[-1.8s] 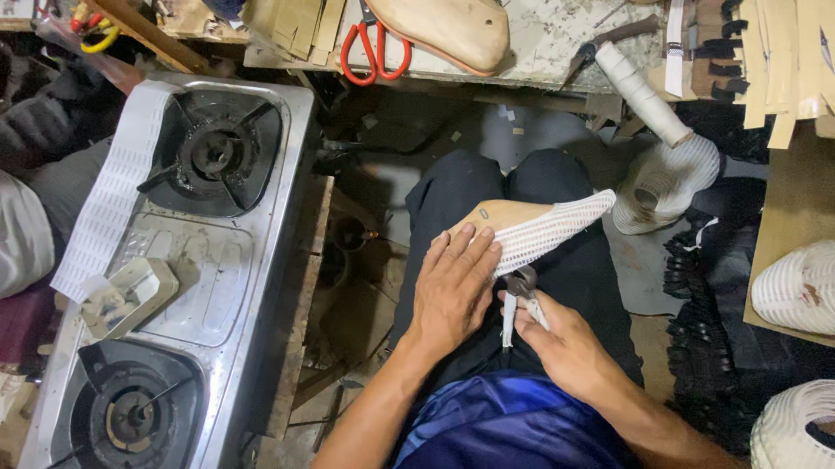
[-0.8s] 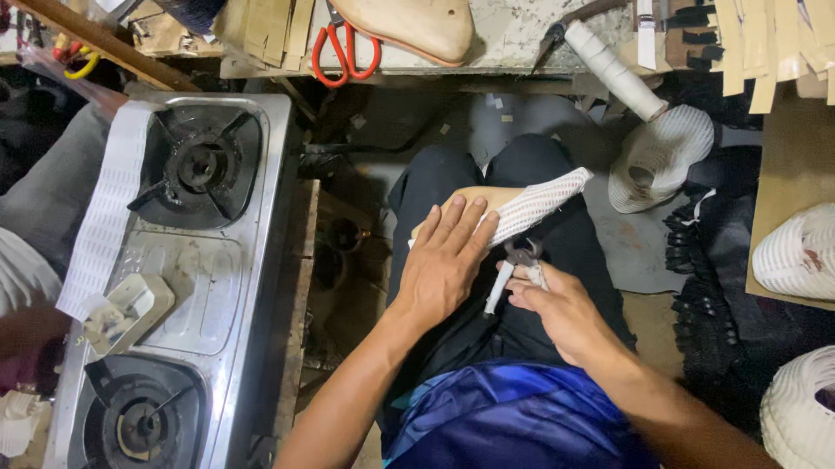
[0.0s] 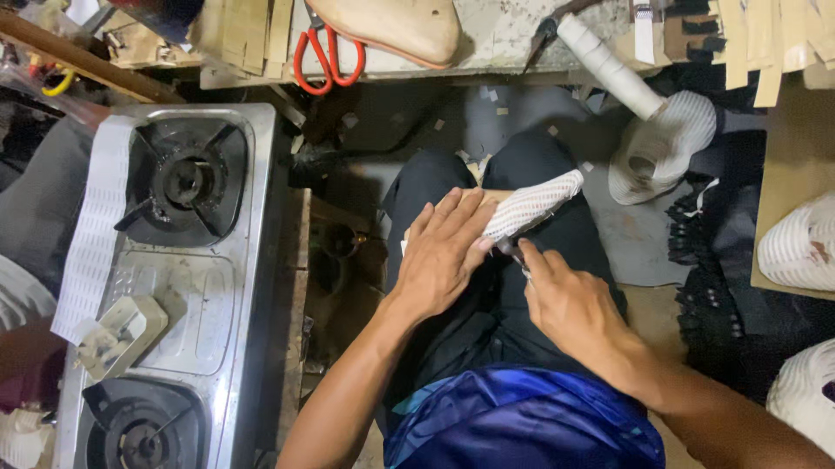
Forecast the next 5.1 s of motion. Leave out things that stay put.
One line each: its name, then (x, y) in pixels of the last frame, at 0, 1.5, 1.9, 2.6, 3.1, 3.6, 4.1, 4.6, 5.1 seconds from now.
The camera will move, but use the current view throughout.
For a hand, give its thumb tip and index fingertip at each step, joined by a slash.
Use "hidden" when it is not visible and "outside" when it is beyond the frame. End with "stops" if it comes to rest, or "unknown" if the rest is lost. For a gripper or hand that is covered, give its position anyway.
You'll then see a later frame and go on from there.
white woven shoe on a wooden last: (502, 212) (514, 202) (508, 195) (494, 200) (496, 205) (492, 203) (490, 202) (478, 280) (523, 300)
metal pincers with white-wrapped handles: (522, 263) (542, 233) (562, 211) (504, 288) (483, 272) (522, 273) (504, 247) (542, 279) (560, 246)
left hand: (486, 248)/(490, 206) (499, 222)/(512, 161) (458, 236)/(462, 189) (444, 256)/(449, 224) (433, 257)/(436, 248) (425, 245)/(428, 240) (423, 240)/(424, 238) (469, 250)/(458, 192) (533, 254)/(535, 197)
right hand: (533, 284)/(530, 244) (539, 248)/(550, 244) (554, 223)/(564, 226) (510, 303)/(491, 285) (483, 288)/(475, 259) (477, 270)/(478, 250) (494, 258)/(503, 256) (538, 283)/(524, 279) (608, 278)/(572, 216)

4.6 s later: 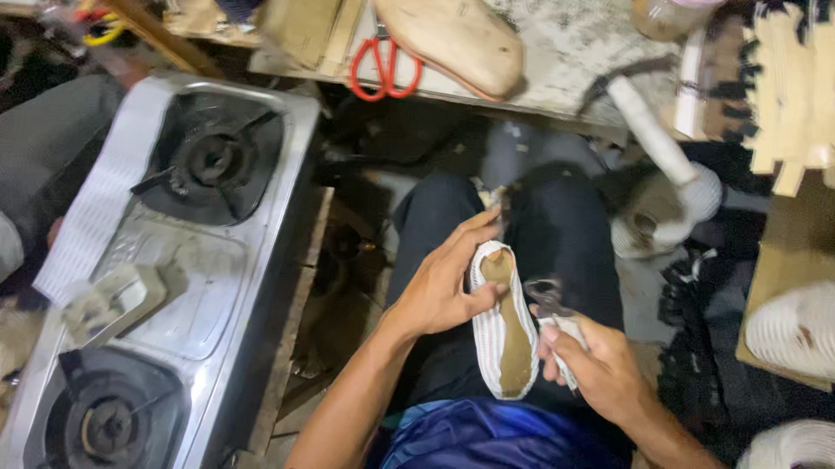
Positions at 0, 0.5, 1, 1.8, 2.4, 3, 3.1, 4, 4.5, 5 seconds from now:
white woven shoe on a wooden last: (502, 320) (542, 347) (531, 332) (508, 318) (535, 333) (530, 334) (533, 338) (516, 333) (515, 326) (544, 336)
metal pincers with white-wrapped handles: (553, 326) (586, 300) (570, 297) (577, 37) (584, 302) (578, 300) (590, 307) (538, 308) (548, 312) (590, 289)
left hand: (498, 289)/(495, 231) (556, 303)/(568, 249) (544, 286)/(553, 243) (507, 255)/(501, 224) (542, 289)/(538, 235) (544, 290)/(540, 238) (546, 305)/(539, 249) (514, 263)/(513, 259) (504, 249)/(516, 239) (565, 304)/(570, 227)
right hand: (551, 330)/(534, 322) (629, 340)/(602, 274) (576, 313)/(565, 273) (600, 75)/(601, 50) (589, 320)/(593, 326) (567, 312)/(556, 296) (583, 325)/(595, 339) (533, 320)/(548, 321) (546, 323)/(548, 321) (634, 324)/(608, 276)

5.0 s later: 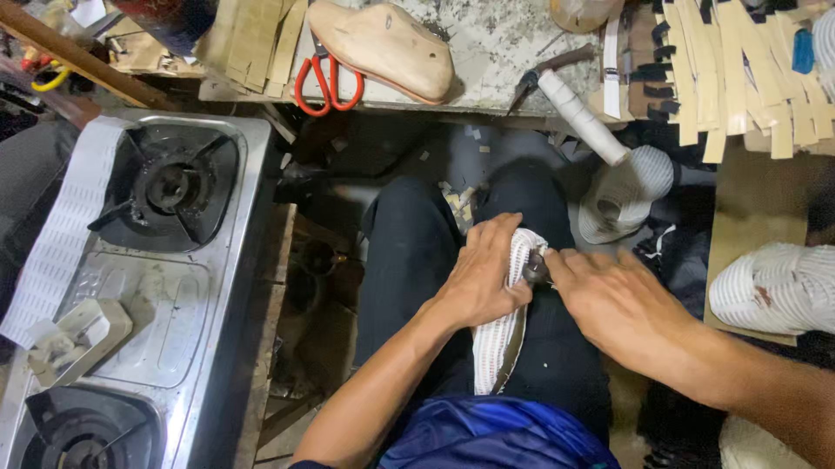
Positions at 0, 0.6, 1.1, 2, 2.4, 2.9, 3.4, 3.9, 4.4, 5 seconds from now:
white woven shoe on a wooden last: (504, 319) (503, 313) (505, 314) (498, 317) (500, 322) (502, 317) (506, 324) (507, 333) (509, 338) (502, 334)
metal pincers with white-wrapped handles: (540, 268) (552, 294) (566, 285) (548, 274) (551, 294) (542, 294) (546, 293) (557, 304) (558, 311) (537, 311)
left hand: (521, 286)/(516, 212) (524, 267)/(524, 217) (512, 265)/(520, 218) (512, 285)/(514, 229) (516, 287)/(528, 226) (519, 268)/(525, 229) (523, 286)/(536, 237) (523, 276)/(537, 243) (523, 290)/(534, 256) (509, 279)/(523, 259)
right hand: (583, 296)/(554, 253) (559, 314)/(547, 264) (575, 306)/(559, 262) (527, 288)/(539, 264) (555, 318)/(551, 266) (542, 312)/(544, 266) (556, 320)/(557, 263) (556, 328)/(561, 273) (555, 341)/(554, 283) (542, 337)/(548, 282)

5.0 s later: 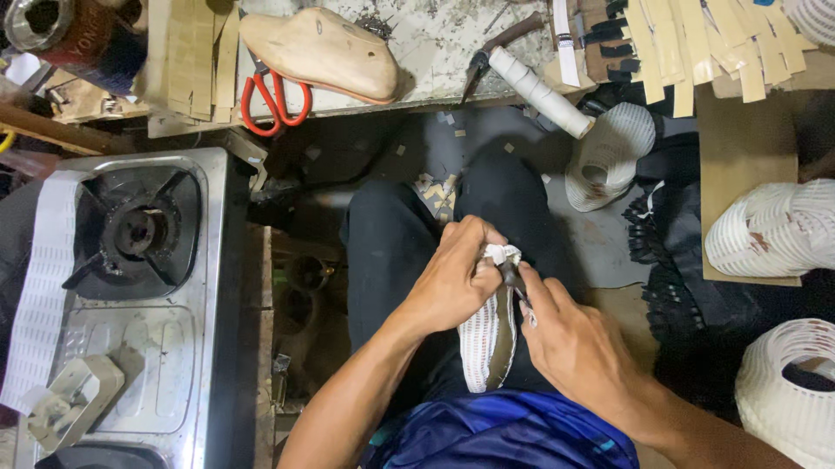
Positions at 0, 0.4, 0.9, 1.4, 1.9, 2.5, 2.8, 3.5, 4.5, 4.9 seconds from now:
white woven shoe on a wooden last: (488, 323) (483, 313) (476, 304) (478, 303) (473, 303) (403, 241) (408, 249) (406, 252) (400, 263) (402, 262)
metal pincers with white-wrapped handles: (521, 294) (522, 290) (586, 348) (514, 276) (553, 323) (460, 286) (472, 281) (437, 300) (441, 337) (431, 324)
left hand: (487, 266)/(499, 243) (483, 271)/(492, 235) (450, 218)/(477, 218) (452, 216)/(475, 217) (439, 215)/(465, 219) (381, 263)/(375, 231) (407, 283)/(401, 253) (390, 287)/(388, 250) (394, 314)/(394, 270) (392, 306)/(394, 276)
right hand: (529, 320)/(527, 262) (522, 307)/(518, 270) (543, 323)/(543, 295) (504, 295)/(522, 293) (510, 306)/(518, 303) (451, 288)/(446, 296) (481, 298)/(471, 288) (449, 316)/(430, 267) (436, 343)/(424, 344) (435, 336)/(428, 318)

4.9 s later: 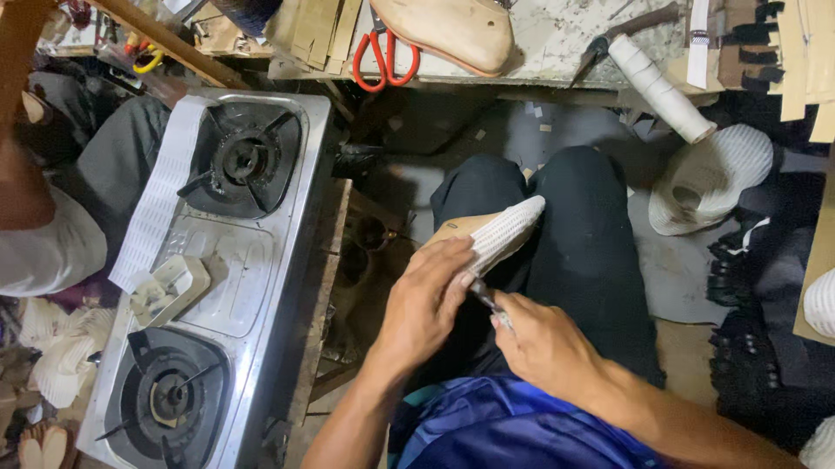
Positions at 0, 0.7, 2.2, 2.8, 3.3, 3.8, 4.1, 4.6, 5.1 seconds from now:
white woven shoe on a wooden last: (483, 241) (532, 205) (523, 203) (518, 204) (523, 201) (526, 194) (530, 204) stops
metal pincers with white-wrapped handles: (494, 309) (585, 379) stops
hammer with white-wrapped handle: (647, 78) (647, 78) (631, 308) (530, 248) (548, 271) (572, 308) (510, 233) (582, 310) (518, 243)
left hand: (462, 281)/(473, 253) (458, 212)/(473, 190) (477, 249)/(461, 198) (474, 247)/(459, 194) (472, 240)/(456, 188) (478, 228)/(458, 176) (462, 221)/(460, 179) (480, 224)/(462, 174) (476, 225)/(464, 182)
right hand: (495, 322)/(491, 303) (577, 341)/(556, 299) (549, 298)/(555, 280) (525, 285)/(526, 252) (522, 291)/(511, 248) (513, 301)/(503, 255) (495, 269)/(499, 247) (533, 294)/(536, 274) (508, 271)/(512, 257)

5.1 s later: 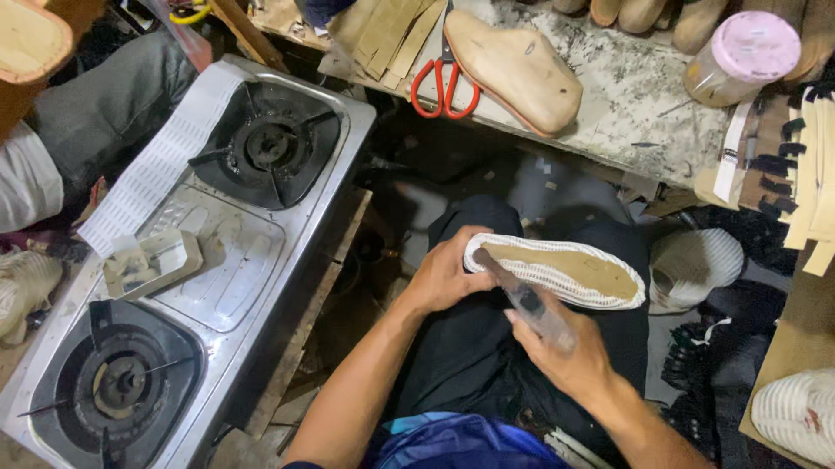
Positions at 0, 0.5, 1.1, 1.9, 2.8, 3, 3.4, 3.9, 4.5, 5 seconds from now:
white woven shoe on a wooden last: (556, 271) (553, 281) (553, 287) (562, 297) (563, 296) (555, 284) (494, 266) (468, 272) (497, 281) (493, 298)
hammer with white-wrapped handle: (538, 310) (639, 363) (580, 332) outside (752, 414) (691, 388) (687, 263) (661, 171) stops
left hand: (497, 281)/(491, 236) (498, 300)/(487, 246) (501, 312)/(484, 252) (528, 292)/(540, 263) (527, 291)/(547, 257) (512, 313)/(533, 251) (446, 254)/(527, 286) (424, 253)/(497, 260) (460, 265)/(537, 286) (463, 300)/(517, 299)
right hand: (519, 333)/(525, 320) (600, 375)/(605, 364) (554, 350)/(565, 336) (692, 422)/(693, 391) (713, 390)/(713, 377) (659, 395)/(663, 387) (664, 288)/(701, 244) (624, 214)/(640, 184) (562, 383)/(580, 342) (521, 366)/(545, 332)

